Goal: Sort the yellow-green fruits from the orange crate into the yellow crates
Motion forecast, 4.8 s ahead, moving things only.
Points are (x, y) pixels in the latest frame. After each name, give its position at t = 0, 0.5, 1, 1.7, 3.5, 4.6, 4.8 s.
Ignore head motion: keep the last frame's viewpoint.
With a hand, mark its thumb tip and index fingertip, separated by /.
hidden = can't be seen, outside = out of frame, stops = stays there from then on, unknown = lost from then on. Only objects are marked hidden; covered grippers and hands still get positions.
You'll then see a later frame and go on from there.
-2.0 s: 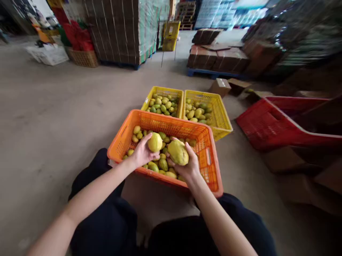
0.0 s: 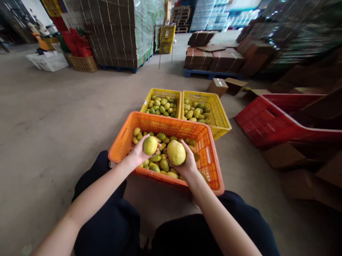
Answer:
small round yellow-green fruit: (150, 146) (152, 144) (156, 139) (155, 134) hidden hidden hidden
large yellow-green fruit: (176, 153) (172, 148) (174, 144) (176, 143) (205, 152) (202, 100) (201, 94)
left hand: (150, 135)/(158, 139) (149, 137)/(157, 140) (163, 148)/(154, 133) (151, 131)/(153, 127) (162, 105)/(160, 110) (128, 148)/(127, 143) (129, 148)/(128, 143)
right hand: (179, 141)/(173, 144) (176, 142)/(169, 142) (166, 152)/(178, 137) (183, 144)/(180, 139) (208, 145)/(205, 143) unknown

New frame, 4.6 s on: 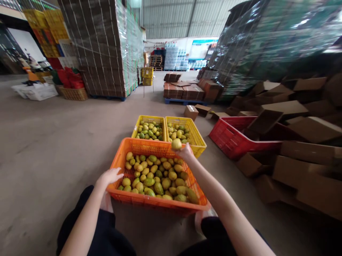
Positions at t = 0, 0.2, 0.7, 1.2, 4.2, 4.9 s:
smooth oval yellow fruit: hidden hidden hidden hidden (189, 162) (171, 162)
large bumpy yellow-green fruit: hidden hidden hidden hidden (158, 163) (140, 159)
left hand: (123, 175)/(121, 170) (124, 175)/(123, 170) (129, 182)/(128, 178) (146, 180)/(145, 178) (165, 163)/(162, 164) (138, 152)/(143, 153)

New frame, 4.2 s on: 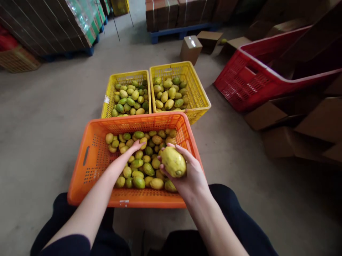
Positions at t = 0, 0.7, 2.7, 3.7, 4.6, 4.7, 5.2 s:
smooth oval yellow fruit: (173, 161) (138, 173) (126, 187) (131, 208) (130, 222) (132, 208) (126, 181)
large bumpy yellow-green fruit: (143, 143) (94, 168) (108, 181) (92, 210) (97, 211) (100, 198) (107, 179)
left hand: (150, 142)/(149, 143) (90, 157)/(94, 159) (104, 168)/(110, 164) (90, 182)/(100, 195) (97, 185)/(106, 197) (96, 175)/(107, 182) (98, 165)/(111, 162)
right hand: (173, 145)/(169, 144) (141, 155)/(130, 173) (119, 182)/(127, 176) (130, 182)/(119, 193) (126, 194)/(116, 207) (130, 182)/(119, 195) (127, 176)/(127, 161)

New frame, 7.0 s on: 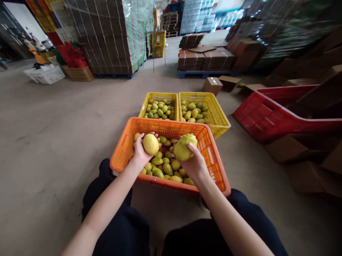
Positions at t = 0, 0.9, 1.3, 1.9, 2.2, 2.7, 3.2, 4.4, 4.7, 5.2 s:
smooth oval yellow fruit: (151, 144) (154, 152) (147, 147) (140, 150) (137, 147) (147, 147) (155, 145) (159, 156) stops
large bumpy yellow-green fruit: (185, 147) (172, 156) (174, 146) (170, 150) (172, 151) (171, 152) (178, 153) (185, 166) stops
left hand: (146, 134)/(153, 133) (152, 135)/(157, 144) (143, 133)/(149, 138) (136, 139)/(145, 140) (134, 139)/(141, 137) (142, 141)/(147, 133) (150, 136)/(156, 132) (159, 141)/(161, 147) stops
right hand: (189, 142)/(179, 139) (180, 143)/(172, 151) (180, 137)/(171, 139) (175, 139)/(166, 139) (175, 140)/(167, 140) (174, 142)/(169, 135) (183, 141)/(178, 139) (187, 153)/(181, 151) stops

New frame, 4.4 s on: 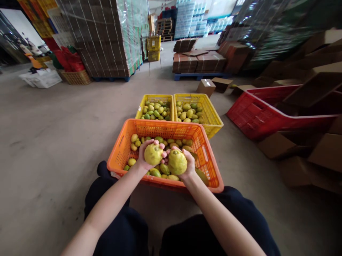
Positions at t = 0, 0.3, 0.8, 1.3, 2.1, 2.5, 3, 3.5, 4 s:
smooth oval yellow fruit: (153, 154) (153, 154) (153, 153) (153, 146) (155, 142) (153, 142) (150, 137) (152, 142) (144, 142)
large bumpy yellow-green fruit: (177, 162) (177, 162) (177, 161) (177, 151) (177, 147) (176, 146) (172, 144) (169, 144) (172, 146)
left hand: (153, 140)/(155, 145) (153, 140)/(155, 145) (153, 140)/(155, 143) (150, 139)/(154, 135) (149, 138)/(158, 137) (147, 138)/(156, 138) (155, 140)/(146, 130) (154, 147)/(150, 132) (140, 137)/(149, 132)
right hand: (179, 150)/(173, 149) (179, 150)/(174, 149) (179, 149)/(173, 147) (182, 144)/(175, 139) (183, 142)/(170, 140) (180, 141)/(172, 142) (164, 150)/(177, 137) (162, 154)/(171, 138) (178, 144)/(169, 137)

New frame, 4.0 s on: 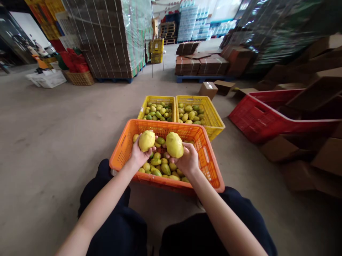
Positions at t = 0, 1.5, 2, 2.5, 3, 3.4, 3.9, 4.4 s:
smooth oval yellow fruit: (147, 141) (140, 143) (140, 143) (140, 143) (142, 139) (139, 141) (140, 148) (144, 143)
large bumpy yellow-green fruit: (174, 145) (170, 149) (170, 148) (169, 149) (168, 149) (168, 149) (171, 155) (168, 148)
left hand: (143, 136)/(152, 132) (135, 137)/(137, 131) (136, 136)/(138, 132) (135, 136)/(138, 131) (137, 136)/(142, 128) (135, 136)/(140, 132) (137, 137)/(140, 137) (137, 138)/(143, 129)
right hand: (180, 143)/(172, 136) (173, 140)/(166, 137) (172, 140)/(165, 138) (172, 141)/(165, 138) (171, 141)/(164, 138) (171, 141)/(164, 139) (174, 144)/(165, 143) (172, 140)/(166, 136)

